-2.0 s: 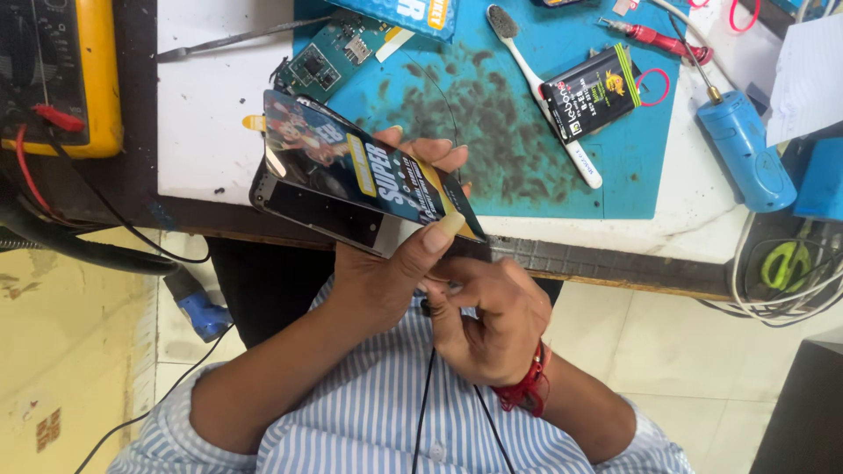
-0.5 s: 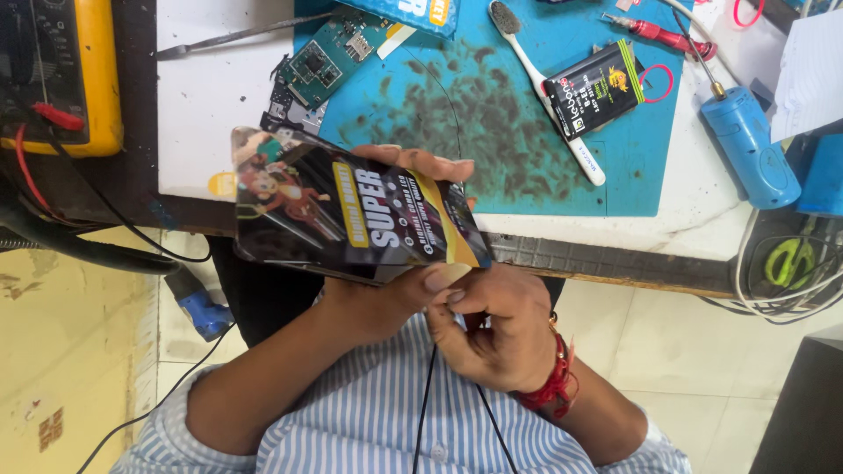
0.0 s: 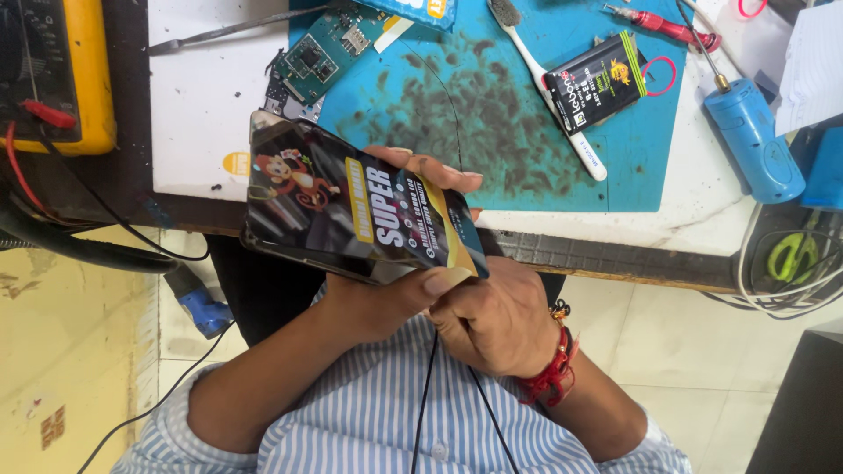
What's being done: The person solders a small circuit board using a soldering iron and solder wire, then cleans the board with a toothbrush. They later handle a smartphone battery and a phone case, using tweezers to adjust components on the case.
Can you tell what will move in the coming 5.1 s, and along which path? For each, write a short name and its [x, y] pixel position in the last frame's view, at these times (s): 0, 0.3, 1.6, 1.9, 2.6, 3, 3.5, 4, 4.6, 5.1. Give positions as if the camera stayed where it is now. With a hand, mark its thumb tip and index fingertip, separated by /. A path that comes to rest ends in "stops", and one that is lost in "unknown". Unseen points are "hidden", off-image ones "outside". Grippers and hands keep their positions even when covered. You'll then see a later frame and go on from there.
replacement phone screen with SUPER film: [364, 204] [362, 203] [486, 80] [465, 98] stops
black and silver phone frame: [323, 261] [332, 257] [449, 137] [427, 143] stops
metal tweezers: hidden hidden hidden hidden hidden hidden [524, 283] [501, 284] [506, 272] [516, 270]
left hand: [448, 281]/[410, 169] [446, 279]/[414, 166] [425, 172]/[423, 111] [438, 193]/[417, 146] [457, 232]/[430, 162] [454, 237]/[434, 167] [454, 240]/[439, 175] [451, 235]/[439, 170] [454, 235]/[438, 170] [448, 244]/[438, 189]
right hand: [425, 305]/[452, 306] [424, 320]/[477, 327] [522, 180]/[517, 150] unknown

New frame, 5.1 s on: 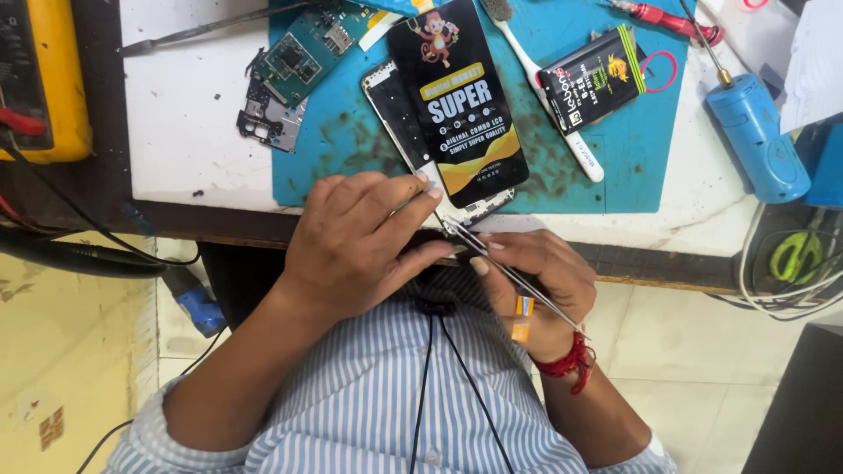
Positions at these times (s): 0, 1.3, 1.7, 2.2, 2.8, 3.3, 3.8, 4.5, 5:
metal tweezers: [514, 275] [529, 286] [540, 288] [506, 289] [507, 289] [497, 293] [487, 296] [504, 285] [601, 282]
left hand: [443, 249]/[432, 192] [405, 268]/[414, 258] [414, 279]/[385, 234] [430, 239]/[423, 184] stops
right hand: [478, 262]/[492, 252] [494, 285]/[505, 272] [508, 273]/[517, 257] [473, 272]/[477, 256] [473, 272]/[475, 258] [463, 277]/[464, 264] [455, 274]/[456, 257] [471, 270]/[486, 250] [559, 250]/[562, 224]

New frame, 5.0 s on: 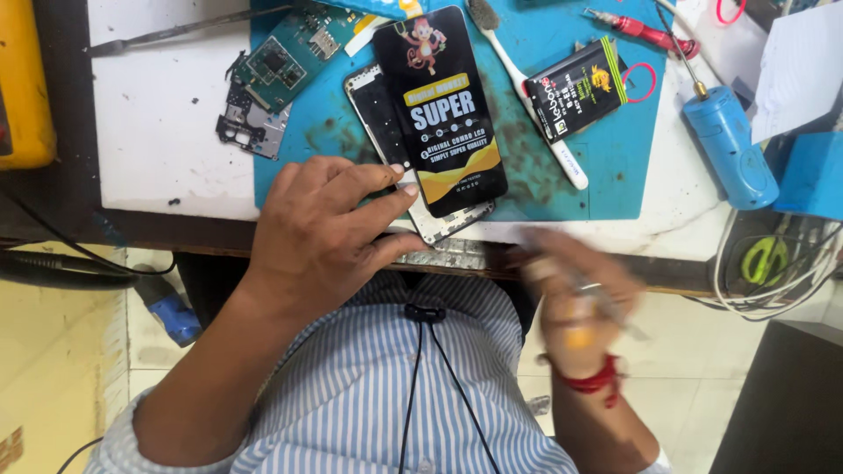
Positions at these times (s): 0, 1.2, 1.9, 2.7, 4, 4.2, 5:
metal tweezers: [586, 290] [497, 298] [481, 301] [474, 297] [468, 294] [461, 294] [533, 298]
left hand: [422, 250]/[411, 192] [410, 233]/[413, 205] [409, 227]/[413, 202] [410, 228]/[415, 204] [409, 226]/[420, 174] [412, 224]/[414, 152] [407, 242]/[431, 228]
right hand: [545, 258]/[548, 233] [464, 272]/[469, 263] [456, 282]/[455, 265] [450, 279]/[448, 263] [445, 275]/[442, 257] [435, 266]/[435, 252] [512, 272]/[518, 260]

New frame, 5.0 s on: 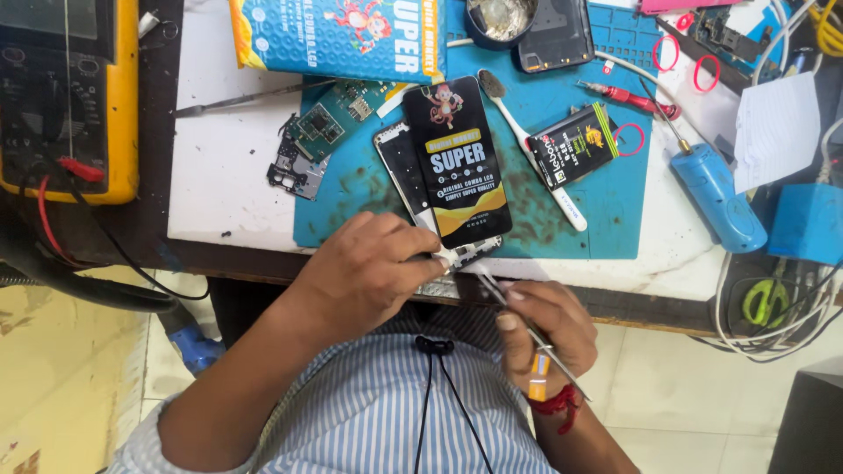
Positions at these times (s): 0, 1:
metal tweezers: [529, 329] [658, 173]
left hand: [417, 278]/[438, 266] [405, 338]/[377, 327]
right hand: [511, 305]/[517, 295] [568, 247]/[578, 250]

